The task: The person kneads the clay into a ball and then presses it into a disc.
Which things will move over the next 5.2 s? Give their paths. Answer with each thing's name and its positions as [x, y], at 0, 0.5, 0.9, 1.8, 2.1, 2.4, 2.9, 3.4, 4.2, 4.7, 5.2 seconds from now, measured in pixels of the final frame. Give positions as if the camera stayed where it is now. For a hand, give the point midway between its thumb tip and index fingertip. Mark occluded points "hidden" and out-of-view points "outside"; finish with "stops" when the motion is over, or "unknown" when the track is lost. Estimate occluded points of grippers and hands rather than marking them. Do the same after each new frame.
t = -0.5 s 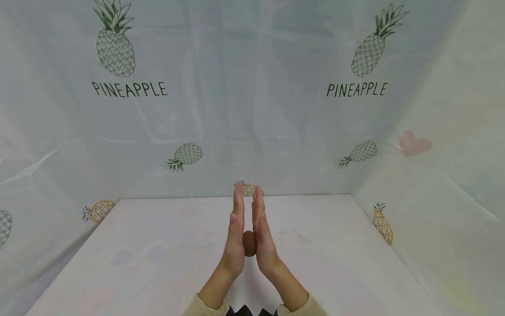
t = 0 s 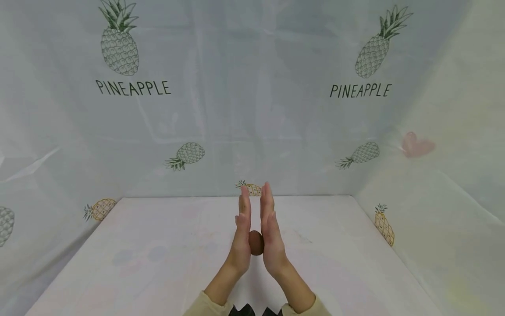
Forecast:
brown clay lump: [256, 243] [257, 244] [250, 243] [256, 243] [244, 242] [250, 241] [257, 241] [249, 242] [242, 242] [261, 241] [248, 242]
left hand: [241, 202] [246, 203] [232, 198] [242, 203] [223, 195] [231, 198] [240, 204] [229, 197] [221, 195] [246, 204] [228, 198]
right hand: [272, 198] [269, 198] [263, 203] [270, 198] [262, 202] [270, 198] [272, 196] [263, 203] [257, 204] [280, 194] [262, 200]

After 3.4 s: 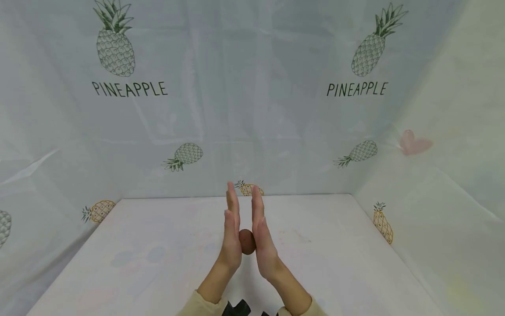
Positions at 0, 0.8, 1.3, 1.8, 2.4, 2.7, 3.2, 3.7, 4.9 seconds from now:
brown clay lump: [247, 241] [240, 242] [259, 240] [246, 242] [258, 242] [248, 243] [248, 243] [258, 243] [243, 245]
left hand: [227, 197] [218, 195] [243, 204] [226, 198] [242, 204] [227, 199] [228, 199] [242, 205] [221, 197]
right hand: [261, 203] [255, 204] [278, 193] [260, 200] [275, 193] [262, 199] [266, 198] [272, 194] [257, 202]

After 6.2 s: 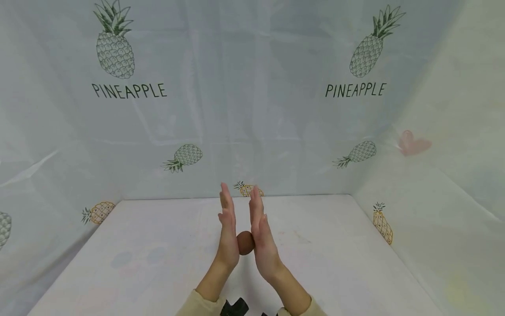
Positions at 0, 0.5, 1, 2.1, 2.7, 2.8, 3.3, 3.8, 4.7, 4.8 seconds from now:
left hand: [223, 198] [235, 203] [227, 199] [228, 199] [231, 201] [224, 199] [232, 201] [224, 200] [237, 205] [230, 202]

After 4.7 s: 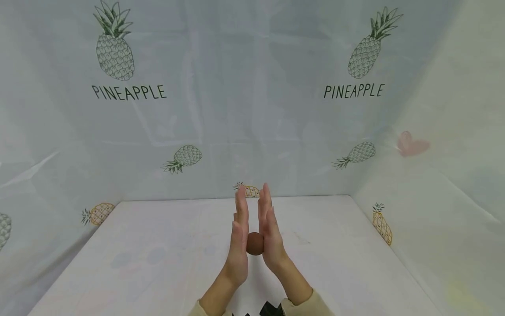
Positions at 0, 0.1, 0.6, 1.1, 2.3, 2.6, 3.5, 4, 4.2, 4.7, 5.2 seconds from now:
brown clay lump: [255, 243] [249, 245] [252, 242] [248, 244] [255, 242] [253, 241] [211, 231] hidden hidden hidden hidden
left hand: [237, 205] [230, 202] [235, 202] [234, 203] [240, 204] [239, 203] [207, 196] [207, 207] [206, 213] [207, 230] [207, 237]
right hand: [269, 197] [262, 200] [269, 198] [261, 201] [272, 197] [271, 197] [286, 198] [290, 217] [289, 227] [288, 239] [286, 246]

